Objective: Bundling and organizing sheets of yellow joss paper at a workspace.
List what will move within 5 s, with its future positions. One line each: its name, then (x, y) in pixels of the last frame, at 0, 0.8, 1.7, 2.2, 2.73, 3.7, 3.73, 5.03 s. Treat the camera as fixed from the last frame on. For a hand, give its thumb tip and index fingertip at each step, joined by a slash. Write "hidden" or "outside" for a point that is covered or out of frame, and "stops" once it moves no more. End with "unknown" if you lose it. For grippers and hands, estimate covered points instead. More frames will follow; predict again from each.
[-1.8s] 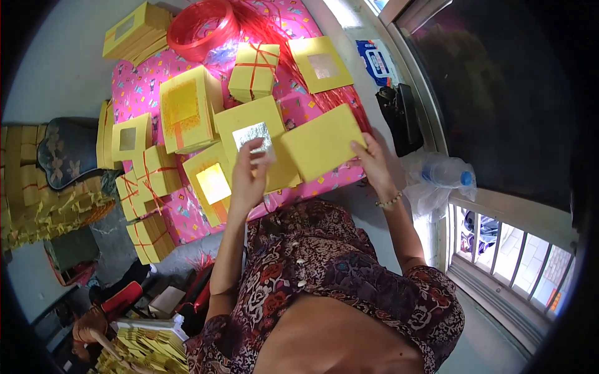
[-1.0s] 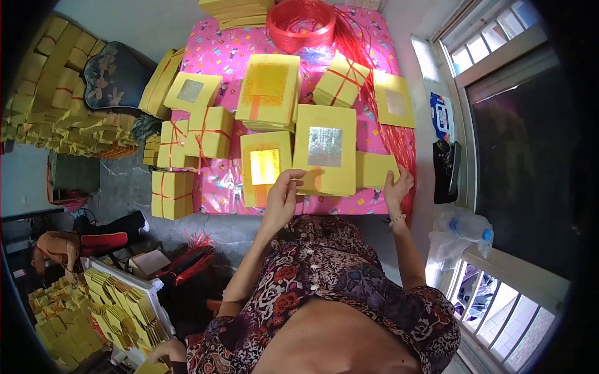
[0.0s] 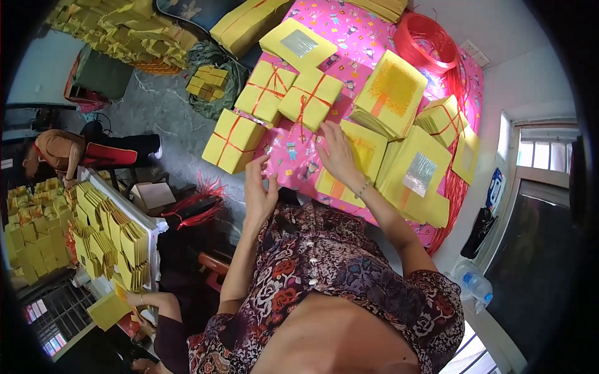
stack of silver-foil joss paper: (418, 174) (418, 174) (418, 174) (418, 174) (418, 174) (427, 183) (428, 184) (462, 233)
left hand: (275, 172)/(270, 156) (249, 167)/(248, 153) (230, 160)/(230, 146) (312, 187)/(318, 177) (370, 191)/(371, 174) (375, 196)/(368, 176) (375, 197)/(369, 176) (386, 190)/(386, 186)
right hand: (320, 146)/(324, 124) (253, 156)/(253, 137) (280, 169)/(280, 162) (373, 192)/(375, 184) (428, 205)/(434, 201) (408, 210)/(418, 197) (408, 210)/(419, 196) (409, 206)/(409, 199)

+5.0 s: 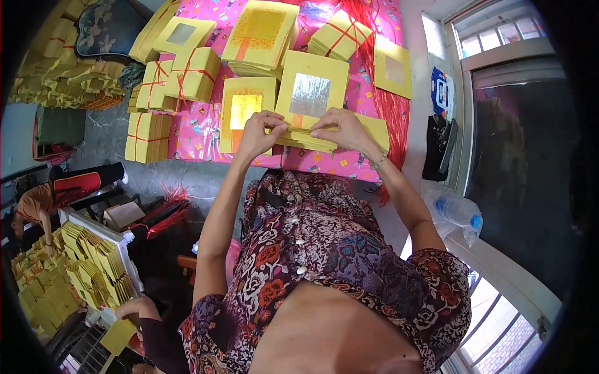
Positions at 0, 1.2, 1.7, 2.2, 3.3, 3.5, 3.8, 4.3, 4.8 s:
thin bunch of silver-foil joss sheets: (310, 94) (315, 78) (297, 83) (309, 98) (307, 96) (321, 94) (323, 94) (322, 88) (318, 89)
left hand: (284, 127)/(286, 124) (284, 106)/(290, 94) (266, 94)/(262, 80) (282, 102)/(271, 88) (279, 99)/(271, 87) (298, 94)/(294, 77) (307, 96)/(301, 78) (308, 89)/(295, 66) (306, 91)/(302, 73)
right hand: (317, 135)/(317, 129) (357, 74)/(351, 64) (351, 52)/(337, 56) (347, 85)/(349, 71) (354, 72)/(343, 66) (340, 67)/(320, 67) (339, 74)/(314, 74) (350, 56)/(325, 53) (324, 102)/(330, 82)

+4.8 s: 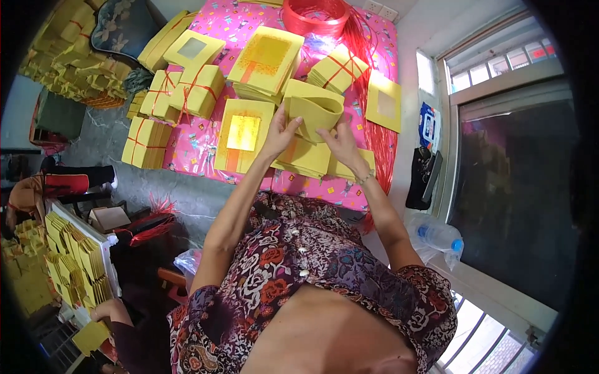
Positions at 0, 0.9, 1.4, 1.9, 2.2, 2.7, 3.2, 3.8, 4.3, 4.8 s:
thin bunch of silver-foil joss sheets: (314, 118) (315, 121) (309, 121) (313, 114) (313, 113) (317, 121) (309, 116) (308, 117) (311, 135) (312, 143)
left hand: (302, 119)/(300, 101) (305, 124)/(304, 107) (305, 120)/(302, 101) (306, 106)/(310, 96) (307, 105)/(309, 94) (307, 123)/(299, 95) (300, 110)/(301, 96) (301, 111)/(303, 101) (304, 133)/(299, 109) (307, 139)/(303, 118)
right hand: (318, 130)/(326, 112) (325, 120)/(338, 96) (320, 120)/(316, 93) (321, 114)/(314, 108) (323, 112)/(316, 106) (325, 135)/(325, 114) (321, 107)/(317, 105) (317, 108)/(315, 109) (330, 115)/(326, 118) (339, 116)/(334, 115)

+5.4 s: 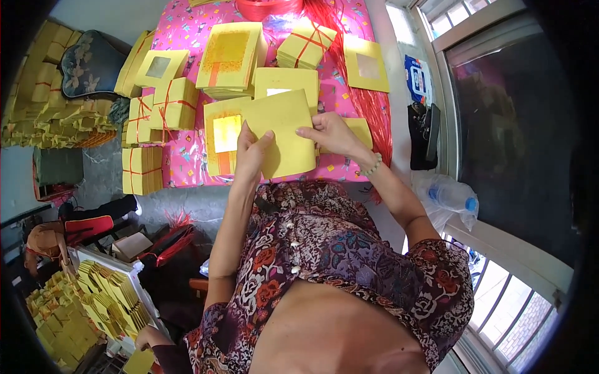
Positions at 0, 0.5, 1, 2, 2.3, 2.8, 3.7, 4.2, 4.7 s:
thin bunch of silver-foil joss sheets: (280, 133) (257, 130) (251, 142) (348, 131) (350, 134) (343, 133) stops
left hand: (272, 130)/(265, 111) (250, 130)/(245, 114) (250, 140)/(247, 118) (338, 172)/(349, 153) (336, 172)/(346, 149) (333, 172)/(341, 151) (270, 155)/(273, 140) (267, 148)/(269, 142) (267, 145)/(267, 141)
right hand: (298, 131)/(300, 136) (285, 147)/(287, 152) (287, 146)/(287, 149) (360, 138)/(360, 139) (363, 143)/(365, 142) (350, 149)/(361, 128) (304, 155)/(300, 139) (302, 144)/(305, 140) (300, 140)/(304, 139)

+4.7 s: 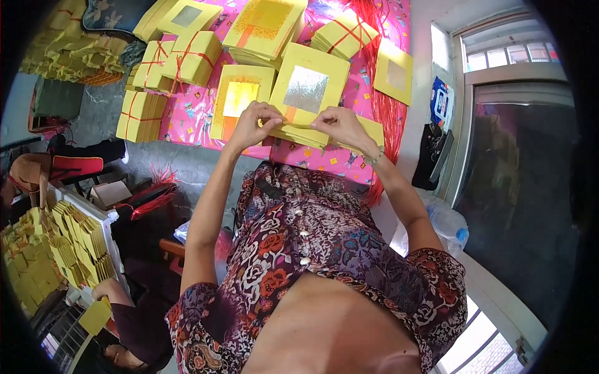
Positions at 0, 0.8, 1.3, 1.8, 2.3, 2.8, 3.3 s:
thin bunch of silver-foil joss sheets: (306, 88) (309, 86) (319, 77) (306, 83) (308, 97) (328, 105) (330, 107)
left hand: (280, 122)/(281, 119) (293, 126)/(292, 115) (271, 91)/(274, 84) (267, 86)/(265, 74) (274, 95)/(265, 80) (318, 105)/(317, 82) (323, 107)/(309, 84)
right hand: (315, 126)/(318, 126) (314, 121)/(319, 120) (374, 62)/(365, 52) (373, 71)/(351, 70) (370, 76)/(343, 85) (337, 72)/(322, 78) (329, 82)/(307, 77)

